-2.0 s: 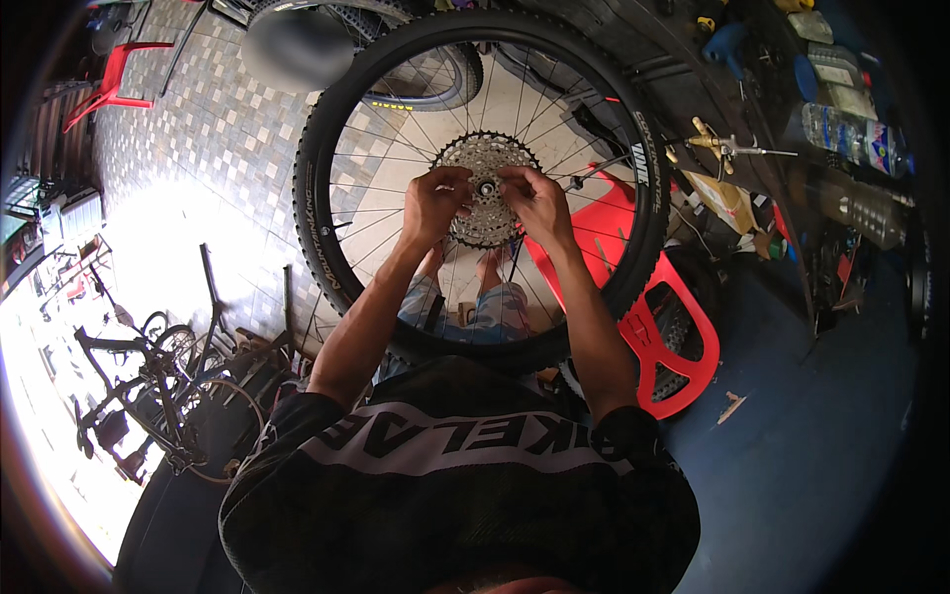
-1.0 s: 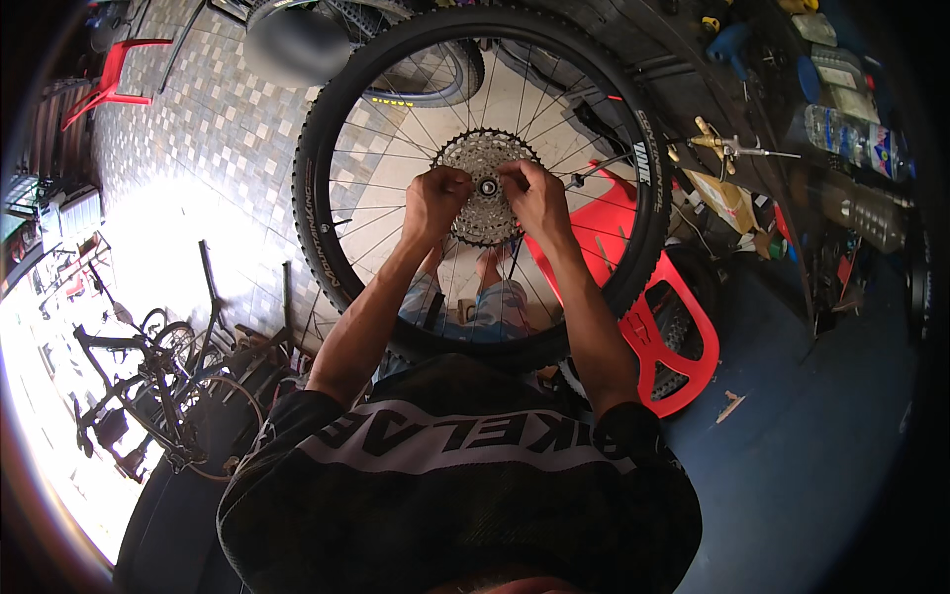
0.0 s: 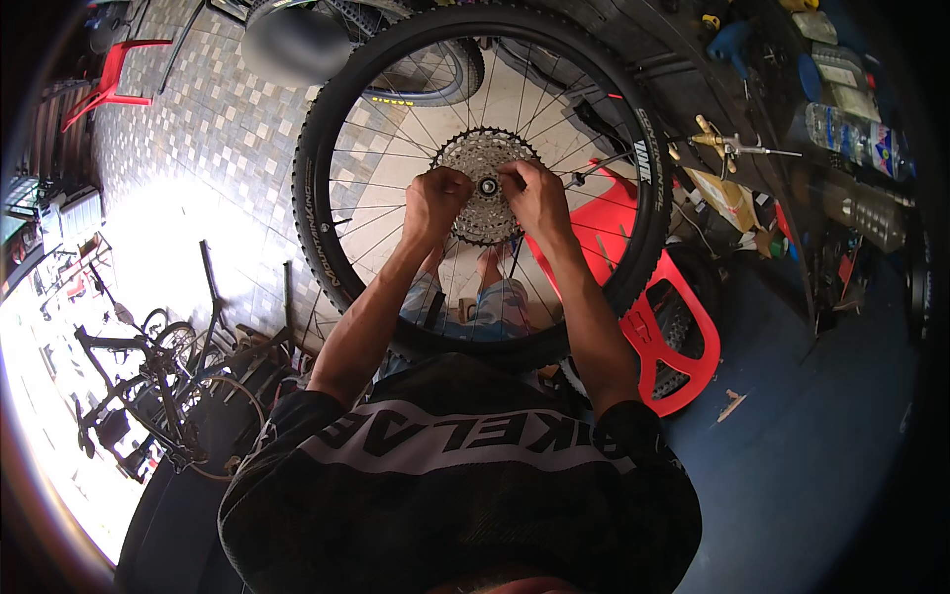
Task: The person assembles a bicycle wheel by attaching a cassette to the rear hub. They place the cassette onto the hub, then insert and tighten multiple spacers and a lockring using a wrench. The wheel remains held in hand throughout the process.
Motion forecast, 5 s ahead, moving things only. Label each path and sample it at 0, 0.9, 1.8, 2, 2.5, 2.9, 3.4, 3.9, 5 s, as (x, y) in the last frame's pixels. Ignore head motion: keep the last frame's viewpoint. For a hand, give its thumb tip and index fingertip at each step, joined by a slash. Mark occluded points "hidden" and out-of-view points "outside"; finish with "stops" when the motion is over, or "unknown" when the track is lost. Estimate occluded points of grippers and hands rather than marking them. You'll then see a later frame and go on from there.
small silver sprocket: hidden hidden hidden (766, 55) (759, 47) (525, 148) (494, 158) stops
left hand: (467, 186)/(463, 186) (472, 184)/(467, 167) (479, 204)/(479, 172) (478, 205)/(479, 173) (474, 194)/(468, 159) (497, 149)/(501, 140) (465, 155)/(475, 150) (472, 175)/(473, 157) (464, 164)/(473, 158)
right hand: (505, 177)/(504, 168) (504, 181)/(507, 170) (777, 65)/(777, 56) (765, 64)/(767, 59) (775, 74)/(774, 69) (550, 157)/(548, 152) (513, 172)/(510, 144) (501, 178)/(505, 151) (504, 182)/(504, 165)

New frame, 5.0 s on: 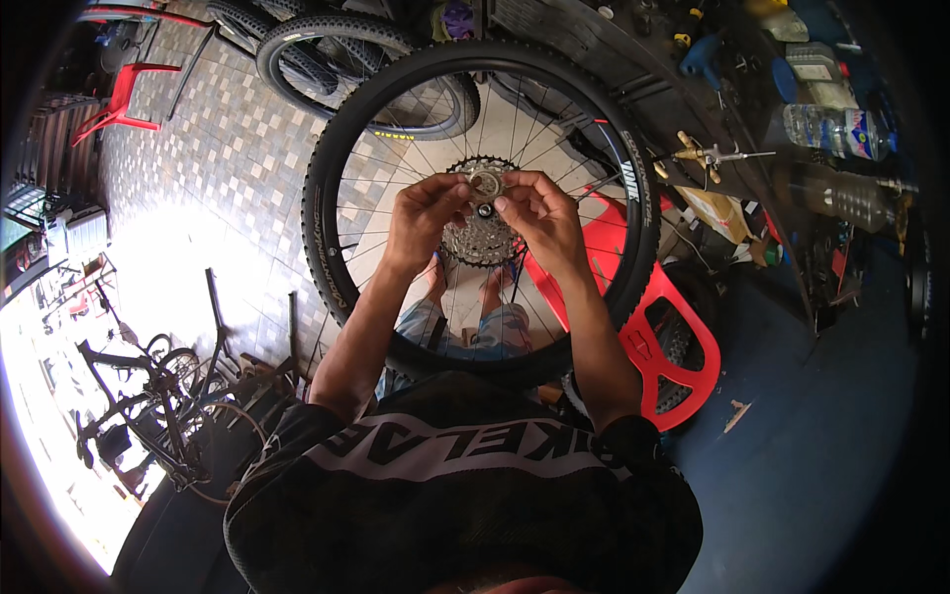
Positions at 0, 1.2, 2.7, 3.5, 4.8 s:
small silver sprocket: (484, 184) (486, 210) (488, 210) (489, 211) hidden
left hand: (463, 189)/(471, 183) (480, 222)/(477, 198) (485, 224)/(480, 194) (483, 229)/(481, 200) (479, 226)/(475, 203)
right hand: (499, 203)/(499, 188) (503, 215)/(499, 205) (508, 211)/(505, 203) (507, 213)/(503, 205) (683, 98)/(689, 87)

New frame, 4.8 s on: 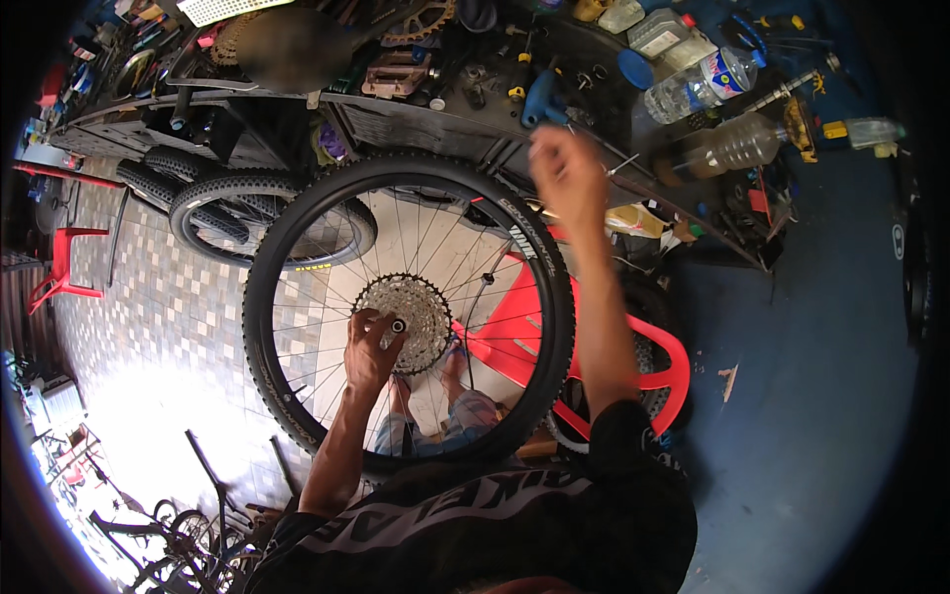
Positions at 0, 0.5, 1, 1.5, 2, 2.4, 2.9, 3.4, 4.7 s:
smallest silver sprocket: hidden (586, 85) (597, 91) (535, 149) (404, 340) stops
left hand: (404, 337)/(393, 318) (405, 340)/(395, 316) (398, 339)/(382, 309) (371, 338)/(358, 317) (398, 341)/(393, 322) (392, 342)/(386, 333) (398, 344)/(394, 331) (398, 347)/(392, 334) (399, 345)/(393, 326)
right hand: (535, 153)/(538, 139) (593, 95)/(592, 85) (593, 94)/(599, 88) (543, 173)/(545, 160) (417, 355)/(410, 337) (415, 351)/(416, 340) stops

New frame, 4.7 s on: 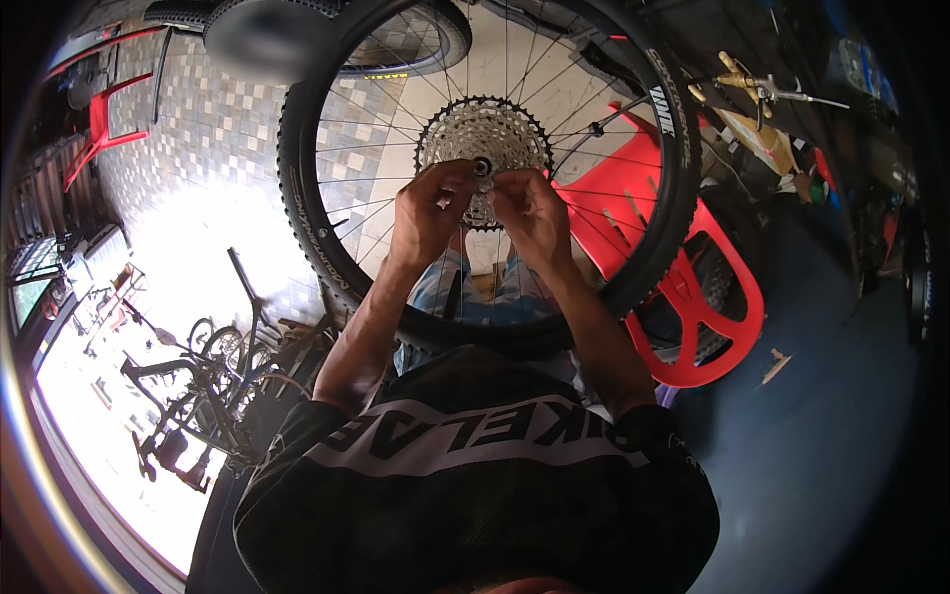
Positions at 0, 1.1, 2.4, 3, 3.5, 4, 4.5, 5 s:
smallest silver sprocket: (482, 181) (473, 168) stops
right hand: (492, 196)/(498, 180) (508, 197)/(518, 178) (510, 198)/(521, 181) (510, 198)/(522, 179) stops

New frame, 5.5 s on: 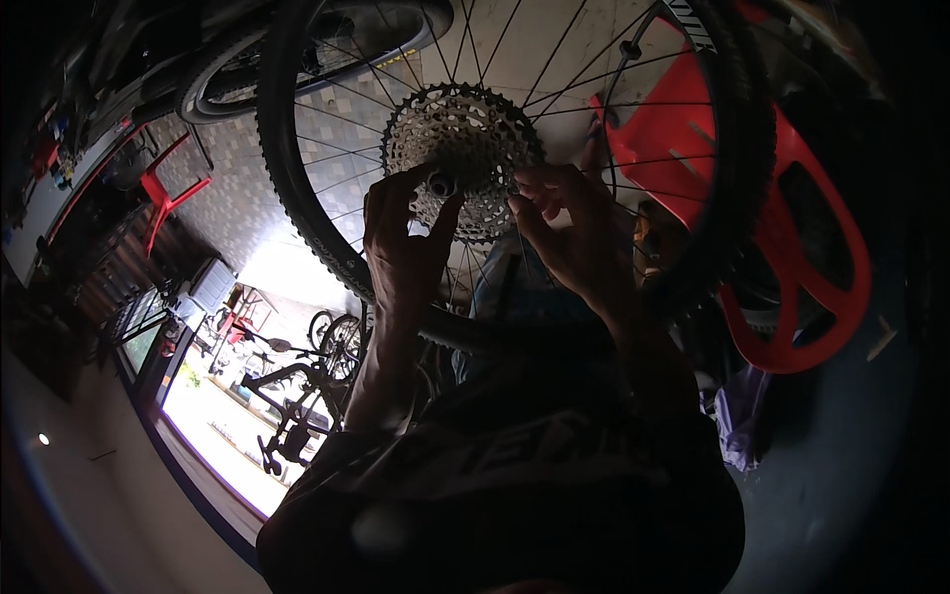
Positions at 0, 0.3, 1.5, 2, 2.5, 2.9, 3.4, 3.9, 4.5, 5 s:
left hand: (452, 200)/(432, 169) (454, 205)/(429, 172) (455, 211)/(430, 174) (458, 191)/(446, 167) (470, 175)/(444, 151) (472, 179)/(449, 156) (472, 179)/(445, 152) (470, 180)/(441, 154) (472, 180)/(442, 151) (472, 171)/(434, 133)
right hand: (513, 202)/(525, 175) (521, 216)/(534, 181) (526, 212)/(537, 168) (546, 179)/(565, 130) unknown

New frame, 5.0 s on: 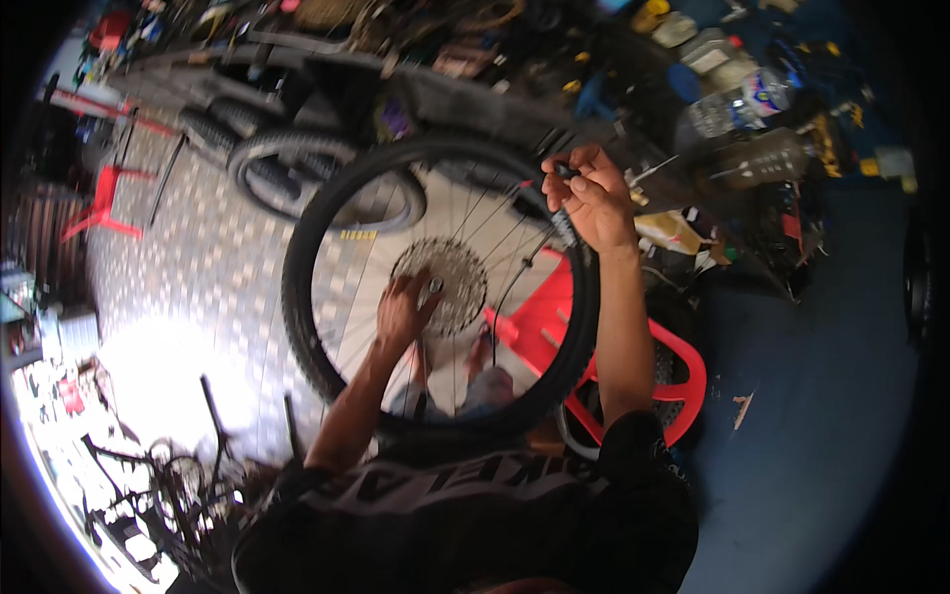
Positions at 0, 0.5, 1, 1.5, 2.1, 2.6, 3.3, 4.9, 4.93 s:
black lockring: (564, 171) (440, 282) (440, 280) (434, 270) (435, 272) (441, 280) (443, 280) hidden hidden
left hand: (439, 297)/(426, 268) (412, 315)/(395, 286) (396, 303)/(382, 280) (392, 301)/(381, 283) (405, 294)/(396, 277) (404, 297)/(394, 278) (299, 161)/(296, 157) (242, 42)/(233, 41) (242, 44)/(233, 45)
right hand: (572, 183)/(568, 159) (444, 294)/(441, 274) (441, 291)/(441, 272) (433, 279)/(435, 270) (443, 291)/(436, 279) (436, 287)/(441, 268) (443, 288)/(455, 277) (446, 312)/(454, 299) (448, 312)/(457, 298)

